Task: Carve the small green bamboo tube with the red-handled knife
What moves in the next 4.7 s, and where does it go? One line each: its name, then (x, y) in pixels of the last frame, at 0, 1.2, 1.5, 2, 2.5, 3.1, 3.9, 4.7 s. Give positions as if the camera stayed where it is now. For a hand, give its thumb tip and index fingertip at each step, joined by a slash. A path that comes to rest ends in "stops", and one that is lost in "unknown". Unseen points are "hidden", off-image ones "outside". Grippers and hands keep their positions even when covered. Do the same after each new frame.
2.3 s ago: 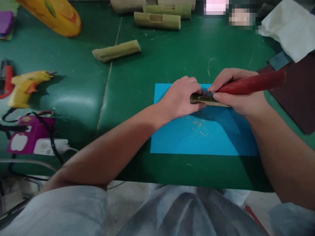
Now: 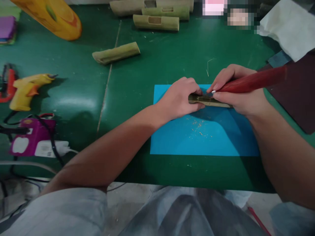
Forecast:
red-handled carving knife: (247, 84) (250, 79) (258, 75) (256, 73) (267, 71) (267, 70) (244, 73) (245, 71)
right hand: (203, 100)/(216, 91) (207, 87)/(216, 84) (214, 66)/(219, 77) (223, 57)/(220, 75) (230, 60)/(228, 81) (222, 62)/(222, 73) (201, 75)/(210, 90) (201, 77)/(210, 93)

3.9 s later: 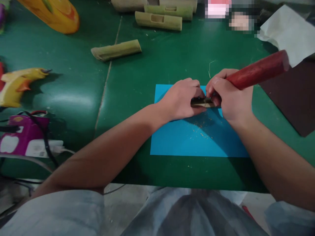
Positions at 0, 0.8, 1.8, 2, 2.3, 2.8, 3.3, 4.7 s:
right hand: (204, 77)/(212, 92) (204, 79)/(213, 95) (201, 69)/(215, 90) (199, 77)/(214, 97) (195, 86)/(210, 99) (203, 69)/(216, 90) (207, 81)/(213, 94) (207, 78)/(216, 91)

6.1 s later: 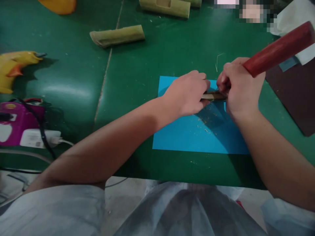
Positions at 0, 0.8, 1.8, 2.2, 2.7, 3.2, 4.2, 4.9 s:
red-handled carving knife: (262, 62) (259, 54) (255, 62) (256, 62) (260, 63) (253, 58) (253, 59) (272, 65)
small dark green bamboo tube: (221, 96) (222, 96) (217, 94) (217, 95) (220, 95) (217, 94) (216, 93) (220, 94)
right hand: (217, 58)/(226, 81) (213, 60)/(224, 78) (215, 66)/(221, 80) (209, 66)/(223, 81) (218, 66)/(226, 81) (206, 61)/(223, 83) (206, 64)/(222, 82) (227, 62)/(232, 81)

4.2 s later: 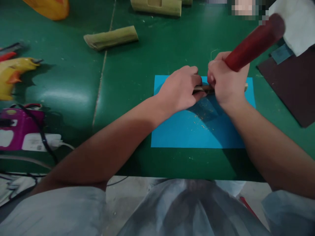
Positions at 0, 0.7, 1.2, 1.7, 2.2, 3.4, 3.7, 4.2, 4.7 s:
red-handled carving knife: (245, 52) (262, 57) (251, 53) (248, 54) (247, 51) (241, 50) (255, 49) (248, 50) (250, 50)
right hand: (200, 61)/(216, 77) (219, 57)/(225, 75) (210, 61)/(217, 75) (208, 63)/(215, 76) (205, 66)/(219, 76) (202, 66)/(213, 72) (210, 65)/(221, 75) (210, 63)/(216, 74) (212, 61)/(218, 73)

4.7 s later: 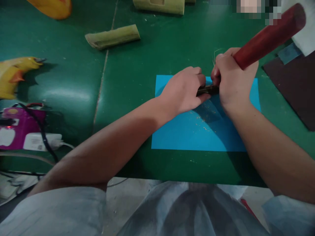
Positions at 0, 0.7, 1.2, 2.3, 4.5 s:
red-handled carving knife: (256, 50) (255, 47) (254, 47) (256, 50) (245, 49)
right hand: (216, 61)/(222, 74) (213, 66)/(223, 76) (212, 66)/(221, 73) (206, 52)/(222, 76) (209, 68)/(218, 76)

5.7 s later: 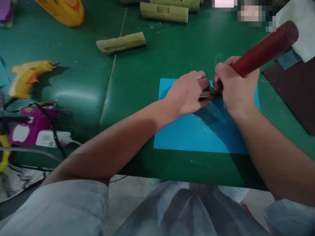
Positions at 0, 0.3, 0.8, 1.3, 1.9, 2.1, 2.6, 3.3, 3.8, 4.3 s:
red-handled carving knife: (253, 59) (242, 54) (257, 49) (253, 51) (257, 53) (260, 57) (257, 55) (251, 62) (261, 64) (257, 63)
left hand: (205, 100)/(205, 92) (207, 98)/(205, 93) (206, 97)/(201, 95) (206, 100)/(203, 93) (203, 98)/(199, 95) (204, 98)/(200, 94) (208, 100)/(205, 90) (205, 96)/(203, 94) (207, 99)/(204, 95) (208, 100)/(205, 91)
right hand: (213, 68)/(222, 77) (208, 69)/(218, 76) (213, 67)/(224, 76) (217, 69)/(222, 75) (216, 70)/(226, 80) (220, 68)/(227, 79) (221, 67)/(226, 77) (213, 70)/(221, 80) (222, 67)/(226, 86) (223, 66)/(225, 83)

